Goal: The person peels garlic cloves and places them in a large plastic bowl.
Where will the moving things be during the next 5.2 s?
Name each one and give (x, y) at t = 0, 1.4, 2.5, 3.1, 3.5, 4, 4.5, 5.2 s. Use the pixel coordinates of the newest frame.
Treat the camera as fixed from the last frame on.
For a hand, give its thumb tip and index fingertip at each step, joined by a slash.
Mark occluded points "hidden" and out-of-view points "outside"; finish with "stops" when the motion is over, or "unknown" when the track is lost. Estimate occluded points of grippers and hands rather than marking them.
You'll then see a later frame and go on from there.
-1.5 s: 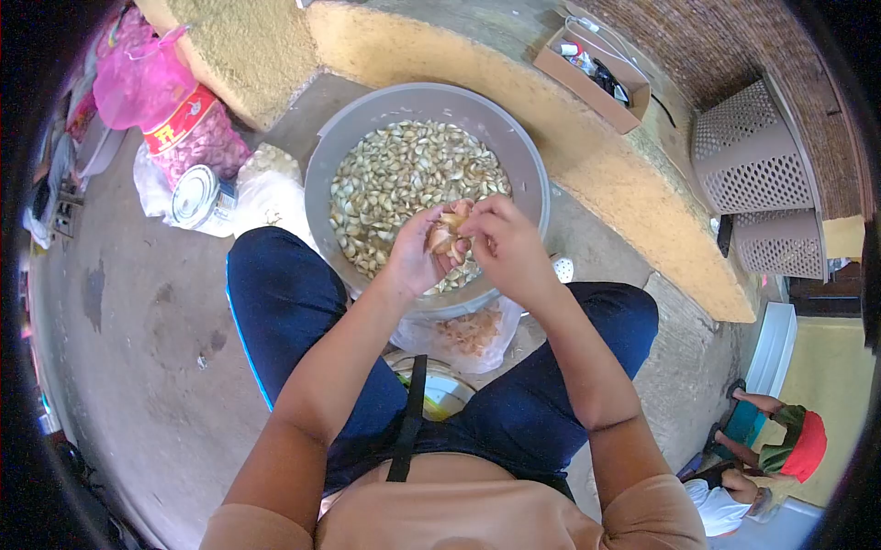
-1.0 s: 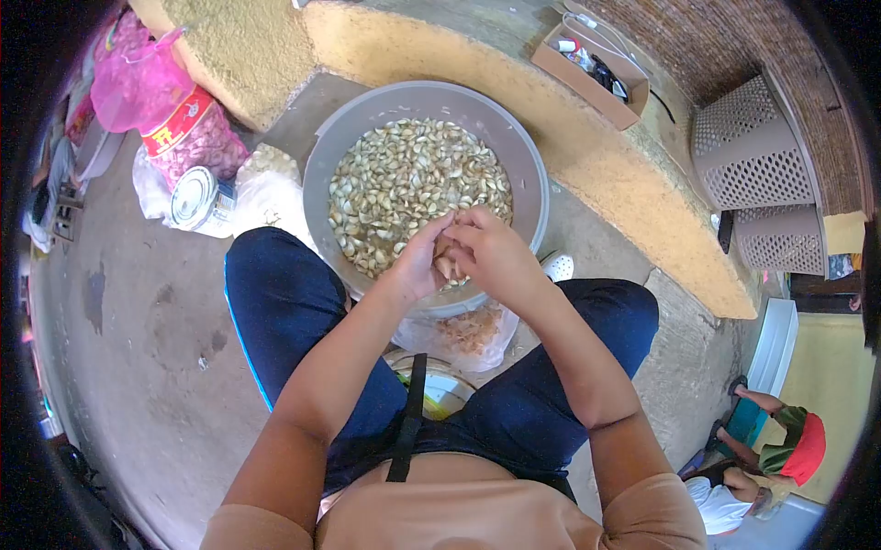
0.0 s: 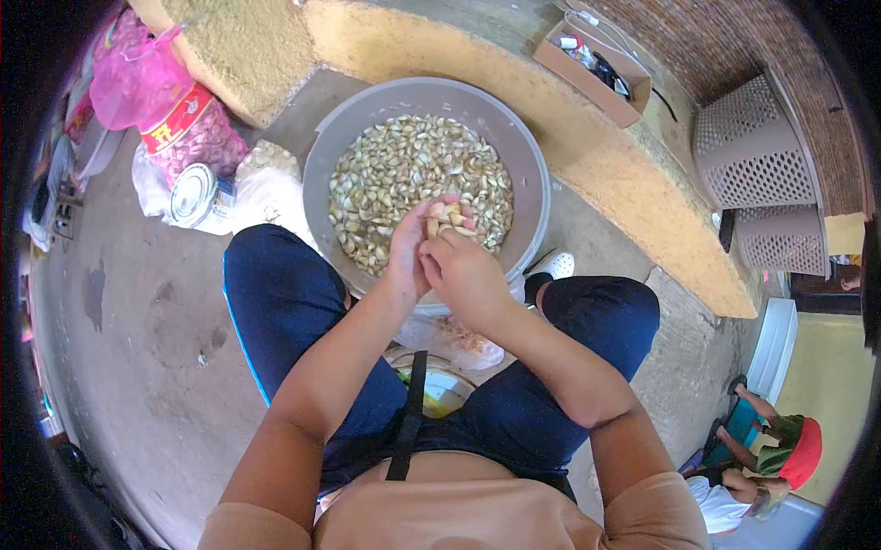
handful of garlic cloves: (449, 219) (441, 215) (448, 236) (444, 238) (443, 246) (441, 225) (426, 235) (394, 218)
left hand: (425, 200)/(453, 199) (418, 187)/(444, 183) (461, 212)/(463, 208) (460, 222)/(462, 219) (460, 223)/(463, 221) (465, 225)/(467, 224) (444, 206)/(444, 203) (399, 186)/(405, 180)
right hand: (428, 263)/(428, 254) (461, 301)/(466, 298) (491, 224)/(498, 216) (481, 230)/(479, 219) (478, 228)/(470, 218) (473, 235)/(469, 213) (483, 238)/(480, 224) (334, 226)/(340, 212)

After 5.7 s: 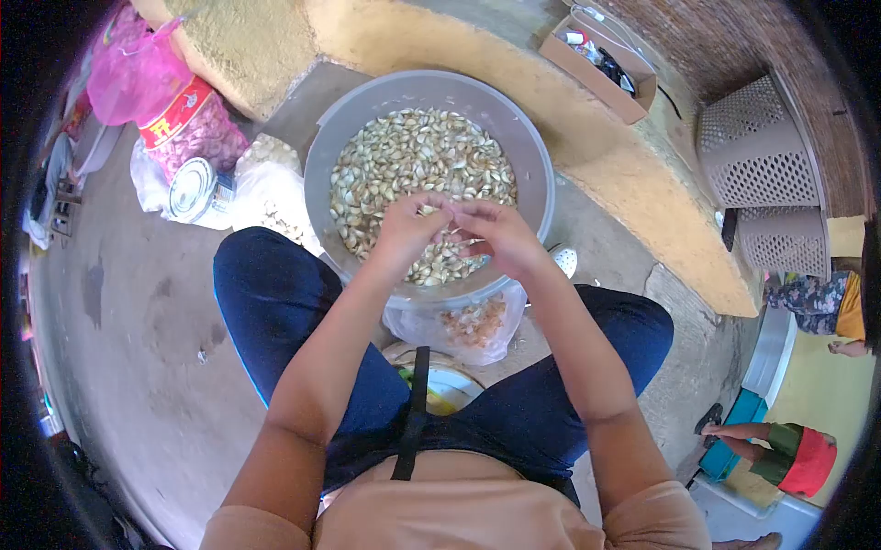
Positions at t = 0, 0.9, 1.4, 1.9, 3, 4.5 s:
handful of garlic cloves: (428, 213) (440, 230) (444, 242) (441, 243) (433, 219) (427, 213)
garlic clove: hidden (454, 220) (466, 226) (480, 220) (462, 223) (465, 221)
right hand: (460, 214)/(450, 216) (472, 288)/(472, 287) (460, 237)/(467, 223) (482, 230)/(483, 210) (473, 234)/(467, 222) (470, 230)/(460, 214)

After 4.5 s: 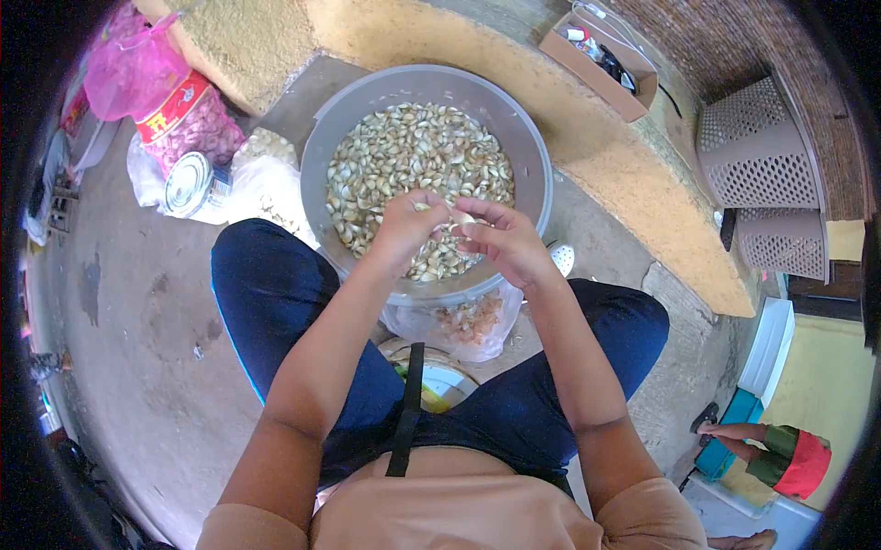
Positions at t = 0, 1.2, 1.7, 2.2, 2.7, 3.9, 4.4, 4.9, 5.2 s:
handful of garlic cloves: (424, 209) (438, 211) (448, 223) (444, 226) (429, 210) stops
garlic clove: (463, 217) (483, 214) (482, 222) (473, 224) (467, 225) (469, 215) (468, 213) (466, 219) (474, 211)
left hand: (445, 212)/(447, 212) (467, 215)/(463, 215) (465, 232)/(462, 221) (460, 235)/(454, 230) (455, 217)/(449, 218) (458, 213)/(455, 214) stops
right hand: (467, 226)/(457, 209) (482, 223)/(480, 200) (481, 229)/(479, 206) (475, 229)/(473, 214) (468, 233)/(462, 218) (473, 223)/(467, 208) (472, 222)/(466, 208) (468, 227)/(463, 214) (478, 219)/(472, 207)

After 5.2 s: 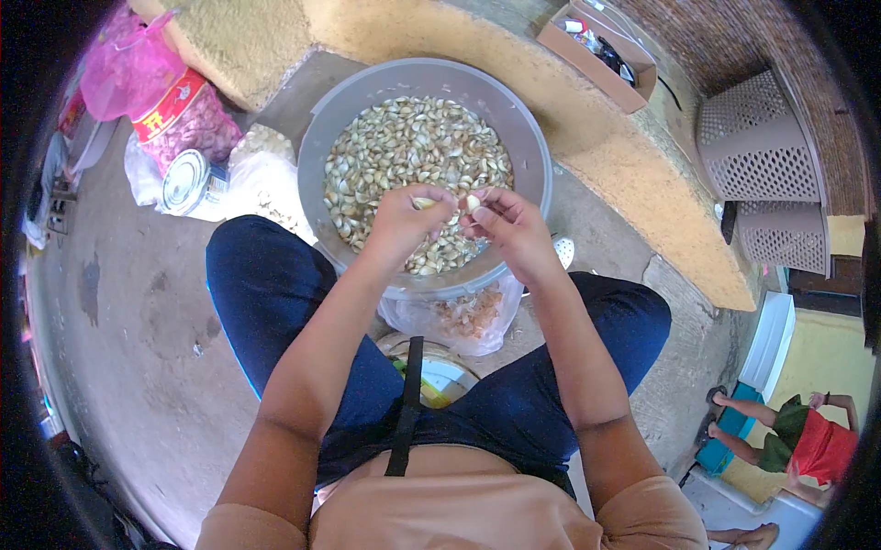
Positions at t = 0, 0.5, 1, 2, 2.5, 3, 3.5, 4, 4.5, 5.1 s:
left hand: (455, 205)/(455, 205) (456, 212)/(456, 212) (451, 209)/(452, 209) (458, 208)/(455, 206) (453, 212)/(449, 211) (458, 214)/(450, 212) (457, 213)/(452, 210) (454, 211)/(450, 208) (454, 209)/(448, 208) (462, 222)/(463, 211)
right hand: (477, 210)/(470, 198) (470, 218)/(471, 202) (470, 215)/(464, 202) (473, 209)/(467, 200) (465, 221)/(473, 206) (466, 218)/(464, 210) (465, 219)/(463, 211) (464, 215)/(456, 206) (466, 216)/(464, 207) (465, 224)/(467, 216)

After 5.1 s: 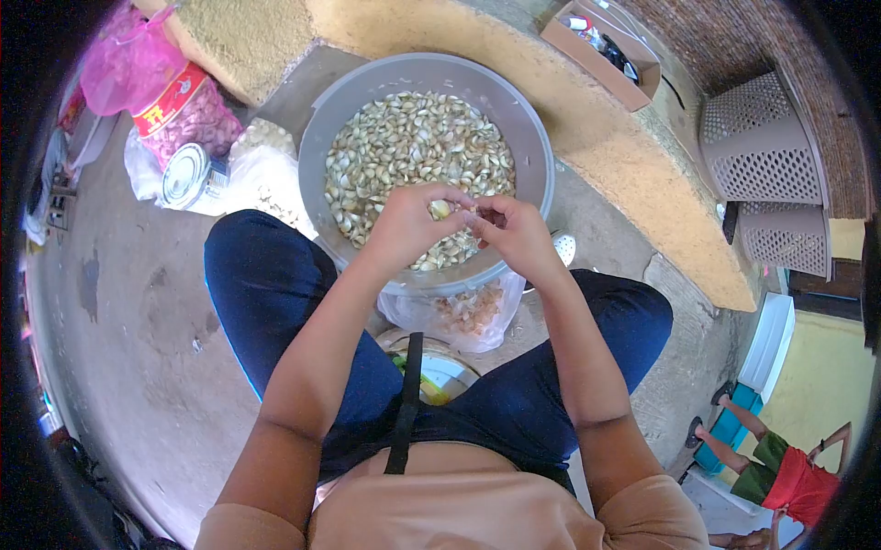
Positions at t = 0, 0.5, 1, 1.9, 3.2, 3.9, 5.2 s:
handful of garlic cloves: (439, 209) (440, 211) (438, 202) (426, 200) hidden hidden (443, 233)
garlic clove: (474, 210) (472, 216) (477, 215) (482, 215) (503, 244) hidden hidden
left hand: (465, 217)/(466, 206) (461, 216)/(457, 210) (465, 214)/(459, 201) (451, 208)/(447, 199) (474, 311)/(472, 304) (488, 308)/(492, 288) (442, 199)/(468, 211)
right hand: (468, 219)/(470, 211) (471, 228)/(470, 230) (479, 215)/(472, 222) (485, 214)/(470, 218) (501, 235)/(499, 239) (332, 179)/(339, 176) (484, 283)/(475, 282)

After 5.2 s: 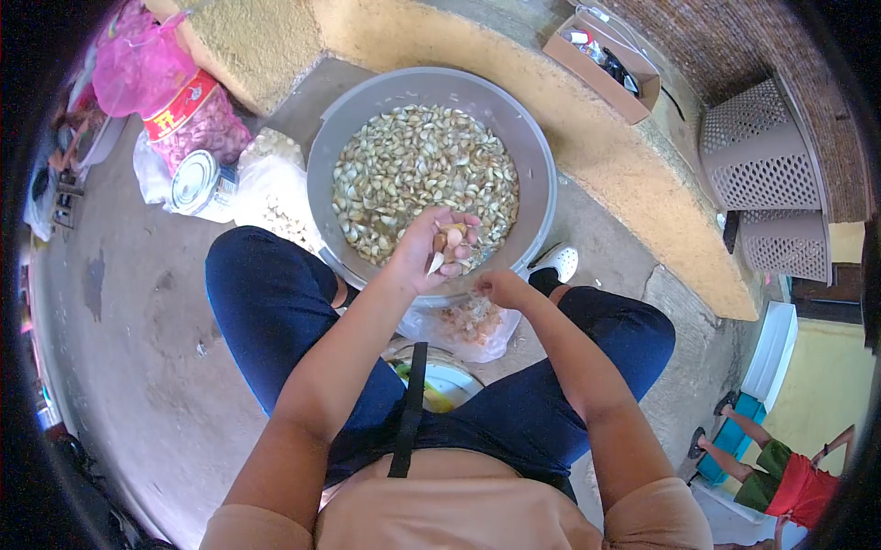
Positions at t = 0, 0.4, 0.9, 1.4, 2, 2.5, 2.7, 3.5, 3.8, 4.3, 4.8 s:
handful of garlic cloves: (449, 243) (447, 241) (454, 241) (456, 239) (452, 216) (448, 221) stops
garlic clove: hidden hidden hidden hidden (480, 221) (476, 224) (473, 224) (483, 217) (478, 218) (473, 219) (493, 209)
left hand: (448, 210)/(472, 222) (452, 210)/(472, 221) (458, 208)/(472, 220) (455, 205)/(464, 213) (476, 225)/(472, 220) (468, 229)/(462, 225) stops
right hand: (488, 294)/(478, 292) (488, 307)/(483, 301) (471, 231)/(474, 225) (460, 246)/(465, 229) (481, 236)/(484, 215) (479, 234)/(481, 219) (478, 231)/(478, 218) (490, 225)/(488, 212) (484, 226)/(486, 216) (481, 231)/(481, 221) (502, 207)/(492, 202)

